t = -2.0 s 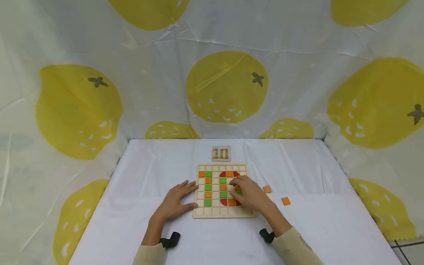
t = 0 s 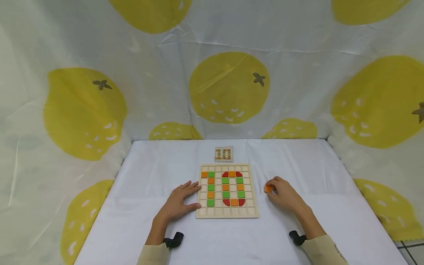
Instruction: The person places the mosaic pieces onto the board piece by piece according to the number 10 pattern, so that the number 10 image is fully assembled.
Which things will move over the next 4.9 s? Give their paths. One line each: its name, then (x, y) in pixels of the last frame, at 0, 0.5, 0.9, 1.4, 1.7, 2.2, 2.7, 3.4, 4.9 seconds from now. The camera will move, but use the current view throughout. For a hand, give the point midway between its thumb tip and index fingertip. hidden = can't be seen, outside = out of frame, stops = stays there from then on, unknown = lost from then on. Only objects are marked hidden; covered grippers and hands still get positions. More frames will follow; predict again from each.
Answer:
orange square mosaic tile: (268, 189) (255, 186) (236, 187) (212, 195) (206, 201) (203, 203) stops
right hand: (264, 191) (248, 187) (229, 189) (207, 197) (200, 202) (197, 205) (199, 203) (223, 193) (280, 205)

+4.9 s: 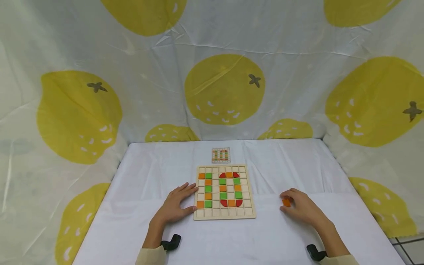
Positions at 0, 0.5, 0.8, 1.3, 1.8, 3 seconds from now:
orange square mosaic tile: (286, 202) (287, 202) (284, 197) (268, 191) (238, 191) (216, 204)
right hand: (277, 205) (281, 205) (278, 199) (260, 194) (231, 194) (209, 205)

